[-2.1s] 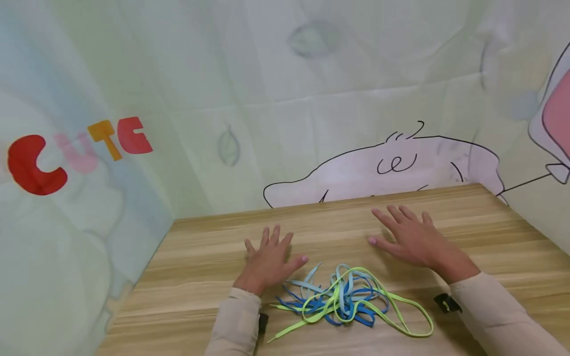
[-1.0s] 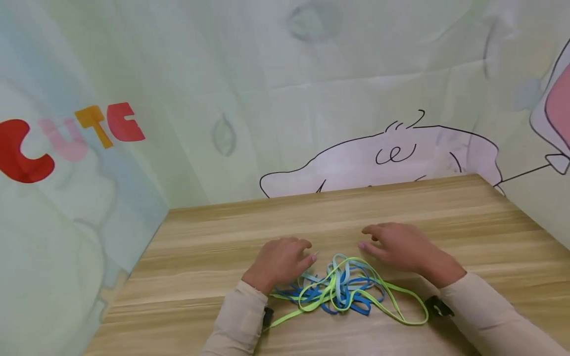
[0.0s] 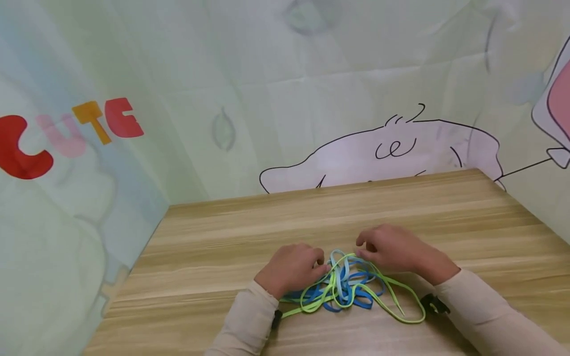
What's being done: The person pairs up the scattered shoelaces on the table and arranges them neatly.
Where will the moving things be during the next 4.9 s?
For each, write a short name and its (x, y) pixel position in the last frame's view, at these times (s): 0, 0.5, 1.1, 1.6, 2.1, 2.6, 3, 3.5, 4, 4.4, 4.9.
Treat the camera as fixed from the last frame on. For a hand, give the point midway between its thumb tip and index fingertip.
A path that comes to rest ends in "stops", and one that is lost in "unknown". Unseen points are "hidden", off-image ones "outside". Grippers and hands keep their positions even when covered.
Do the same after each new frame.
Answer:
neon green shoelace: (324, 277) (328, 273) (327, 279) (323, 273) (317, 262) (318, 257) (315, 251) (309, 244) (304, 240) (301, 232) (299, 227)
left hand: (313, 267) (315, 277) (315, 282) (310, 275) (306, 264) (309, 260) (305, 251) (293, 246) (288, 240) (284, 230) (278, 222)
right hand: (345, 250) (348, 260) (354, 261) (356, 257) (359, 255) (359, 250) (357, 236) (358, 228) (362, 224) (363, 220) (369, 218)

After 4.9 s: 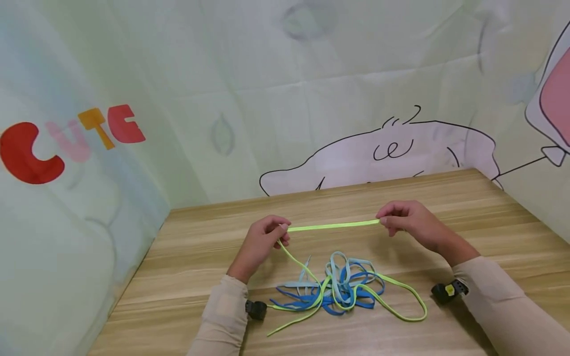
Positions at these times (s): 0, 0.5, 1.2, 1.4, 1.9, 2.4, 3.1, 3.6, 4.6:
neon green shoelace: (298, 228) (299, 228) (301, 225) (301, 224) (302, 222) (304, 220) (313, 215) (319, 219) (323, 208)
left hand: (278, 224) (277, 223) (274, 222) (272, 221) (268, 220) (262, 217) (252, 215) (248, 215) (240, 215)
right hand: (367, 219) (370, 215) (377, 207) (379, 205) (382, 203) (384, 202) (394, 196) (398, 194) (406, 192)

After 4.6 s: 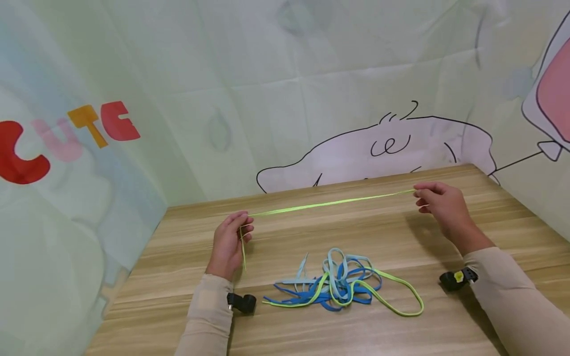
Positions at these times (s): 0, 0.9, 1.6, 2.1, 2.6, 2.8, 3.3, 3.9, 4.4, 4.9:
neon green shoelace: (321, 205) (322, 206) (327, 208) (327, 208) (330, 214) (332, 214) stops
left hand: (237, 213) (235, 212) (231, 211) (233, 211) (231, 213) (231, 215) (229, 217) (228, 217) (245, 216) (268, 222)
right hand: (403, 188) (406, 183) (413, 181) (412, 181) (410, 186) (411, 186) (412, 186) (412, 183) (396, 185) (368, 203)

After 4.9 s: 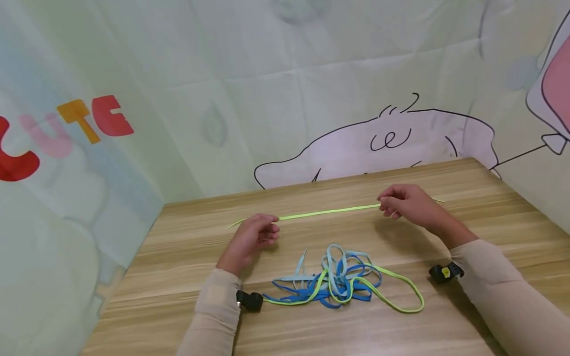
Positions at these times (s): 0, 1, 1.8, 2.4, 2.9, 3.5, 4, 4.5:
neon green shoelace: (369, 285) (369, 285) (370, 285) (371, 287) (367, 281) (361, 279) (365, 274) (370, 263)
left hand: (266, 219) (318, 270) (318, 278) (321, 273) (318, 263) (306, 242) (300, 236) (292, 229)
right hand: (368, 199) (358, 200) (355, 207) (346, 218) (334, 231) (324, 235) (325, 238) (328, 233)

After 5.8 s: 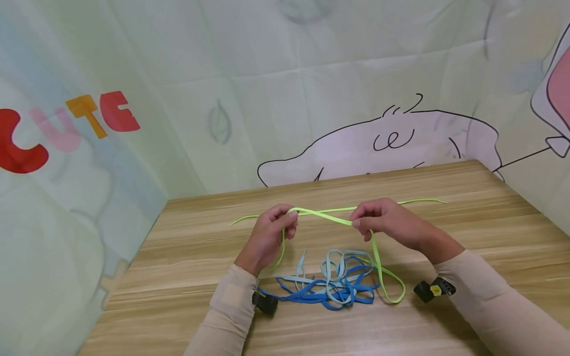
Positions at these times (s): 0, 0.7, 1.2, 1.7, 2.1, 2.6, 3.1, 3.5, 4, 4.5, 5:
neon green shoelace: (373, 240) (373, 231) (369, 218) (362, 211) (357, 209) (352, 202) (346, 196) (341, 192) stops
left hand: (287, 213) (280, 208) (276, 209) (274, 208) (271, 208) (261, 206) (253, 204) (250, 203) (248, 203) (245, 204) (241, 204)
right hand: (341, 224) (342, 219) (347, 214) (349, 210) (352, 206) (359, 199) (366, 190) (373, 184) (385, 175) (394, 172) (401, 171)

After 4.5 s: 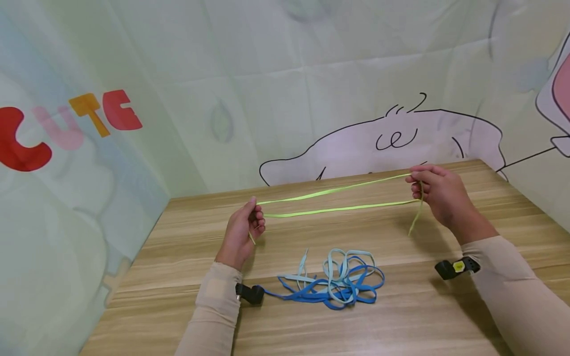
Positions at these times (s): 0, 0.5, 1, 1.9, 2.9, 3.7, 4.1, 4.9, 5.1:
neon green shoelace: (340, 188) (340, 190) (341, 194) (341, 204) stops
left hand: (248, 203) (244, 203) (242, 203) (254, 202) (251, 204) (248, 207) (244, 208) (234, 206) (234, 207)
right hand: (397, 171) (405, 171) (409, 171) (396, 174) (400, 181) (395, 189) (397, 189) (405, 185) (407, 184)

